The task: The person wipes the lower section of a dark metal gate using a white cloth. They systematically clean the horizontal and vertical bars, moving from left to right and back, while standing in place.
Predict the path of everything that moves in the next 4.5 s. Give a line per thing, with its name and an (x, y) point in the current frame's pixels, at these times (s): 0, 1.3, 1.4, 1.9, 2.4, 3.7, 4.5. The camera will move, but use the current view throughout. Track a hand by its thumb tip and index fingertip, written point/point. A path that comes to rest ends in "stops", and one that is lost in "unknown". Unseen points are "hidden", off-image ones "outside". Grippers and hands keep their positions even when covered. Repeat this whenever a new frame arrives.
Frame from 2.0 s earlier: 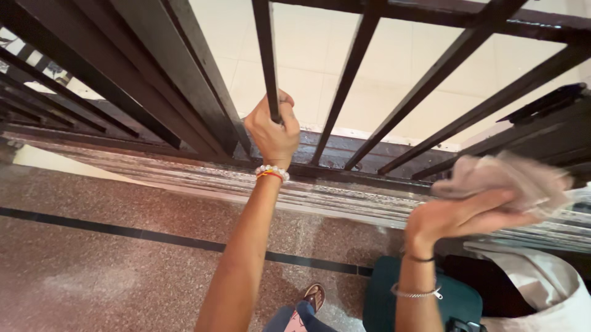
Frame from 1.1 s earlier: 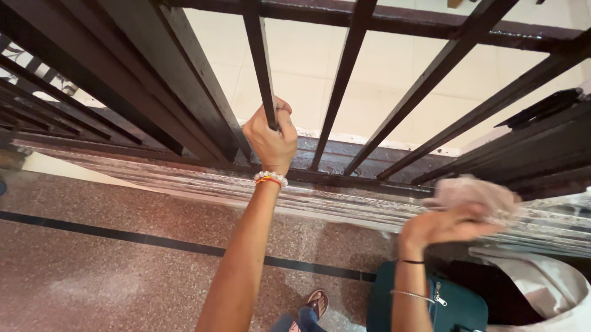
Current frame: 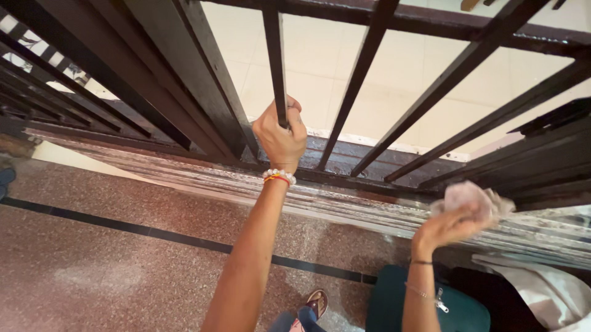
white cleaning cloth: (473, 202) (397, 160) (358, 155) (311, 164) (268, 172) (399, 166) (355, 159)
right hand: (475, 201)/(487, 194) (379, 169)/(393, 149) (350, 164)/(360, 143) (263, 153)/(270, 132) (268, 178)/(271, 176) (389, 176)/(400, 150) (331, 181)/(352, 150)

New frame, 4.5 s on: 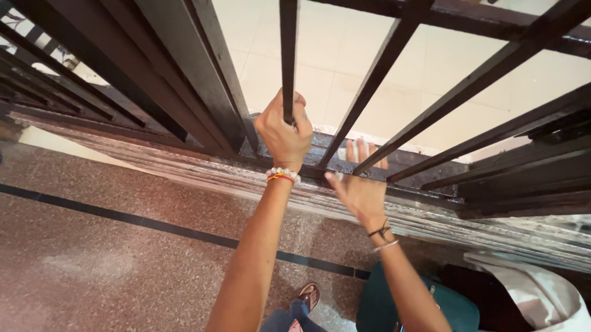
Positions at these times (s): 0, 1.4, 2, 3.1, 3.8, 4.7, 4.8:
white cleaning cloth: (355, 152) (318, 140) hidden (403, 165) (291, 169) (414, 201) (388, 216)
left hand: (293, 100)/(301, 101) (297, 101)/(305, 102) (299, 101)/(305, 102) (302, 103)/(310, 104) (308, 105)/(315, 106) (302, 175)/(291, 148) (300, 202)/(289, 179)
right hand: (330, 173)/(353, 143) (281, 153)/(288, 135) (273, 160)/(278, 152) (395, 168)/(405, 155) (273, 167)/(279, 171) (407, 203)/(417, 187) (398, 218)/(399, 200)

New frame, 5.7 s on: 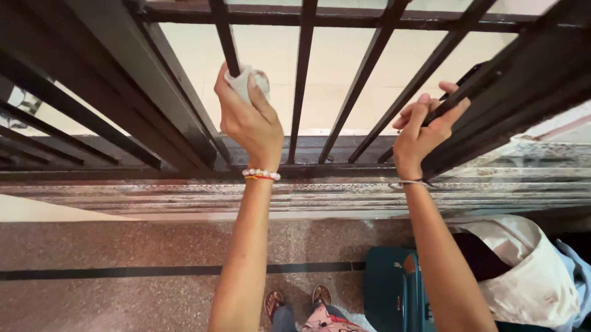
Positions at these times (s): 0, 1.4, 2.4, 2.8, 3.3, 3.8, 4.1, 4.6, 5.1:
white cleaning cloth: (248, 84) (189, 80) (227, 134) (225, 136) (175, 52) (229, 145) (226, 129) (256, 85) (250, 150)
left hand: (250, 76)/(229, 62) (188, 69)/(140, 58) (229, 134)/(208, 125) (226, 134)/(207, 125) (178, 46)/(142, 26) (228, 142)/(208, 133) (238, 126)/(184, 116) (260, 79)/(237, 70) (269, 134)/(240, 128)
right hand: (426, 97)/(441, 86) (403, 134)/(406, 132) (426, 158)/(405, 141) (416, 147)/(406, 137) (415, 148)/(406, 140) (416, 149)/(406, 141) (417, 148)/(407, 139) stops

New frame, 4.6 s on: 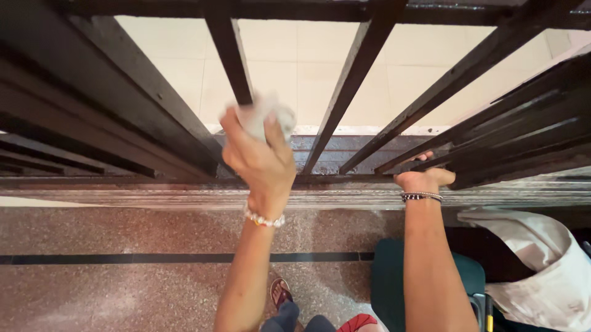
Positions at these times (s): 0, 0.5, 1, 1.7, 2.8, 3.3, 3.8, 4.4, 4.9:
white cleaning cloth: (266, 118) (257, 192) (355, 87) (313, 179) (444, 118) (368, 162) (315, 167) (331, 148) (313, 174)
left hand: (271, 113)/(241, 98) (280, 172)/(245, 166) (369, 87)/(326, 62) (319, 181)/(300, 160) (441, 111)/(420, 84) (365, 160)/(356, 146) (323, 162)/(282, 133) (331, 144)/(310, 128) (310, 173)/(300, 155)
right hand: (445, 165)/(434, 156) (447, 167)/(434, 156) (445, 164)/(435, 154) (442, 166)/(432, 156) (429, 124)/(412, 116) (444, 164)/(434, 154) stops

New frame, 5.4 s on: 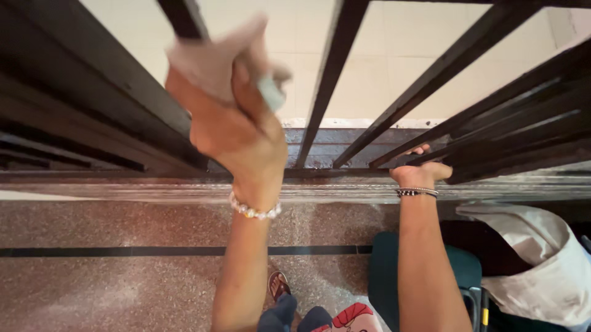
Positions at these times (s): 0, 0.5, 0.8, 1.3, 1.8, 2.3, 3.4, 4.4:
white cleaning cloth: (226, 66) (262, 161) (120, 156) (202, 123) (239, 193) (260, 172) (271, 143) (326, 154)
left hand: (237, 70)/(204, 47) (261, 159)/(254, 150) (189, 135)/(156, 129) (205, 121)/(158, 114) (248, 198)/(232, 193) (279, 188)/(262, 170) (316, 171)/(281, 130) (373, 199)/(341, 154)
right hand: (442, 157)/(432, 147) (441, 158)/(430, 147) (441, 161)/(431, 149) (443, 157)/(434, 143) (446, 158)/(437, 148) (450, 165)/(435, 135) (449, 165)/(431, 138) (450, 160)/(431, 128)

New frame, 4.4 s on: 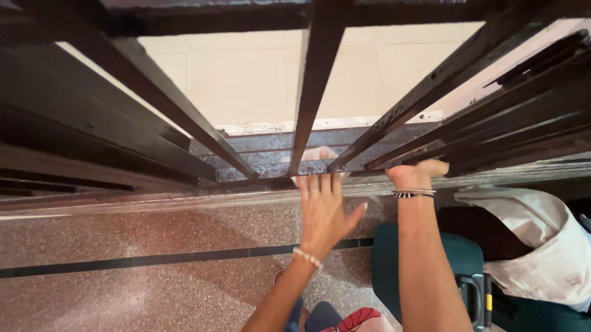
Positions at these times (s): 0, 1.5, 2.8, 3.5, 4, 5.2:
white cleaning cloth: (317, 160) (349, 145) (272, 144) (241, 147) (245, 158) (246, 156)
left hand: (367, 205)/(332, 160) (353, 177)/(366, 142) (300, 184)/(288, 133) (280, 190)/(252, 134) (299, 210)/(276, 155) (293, 214)/(281, 175)

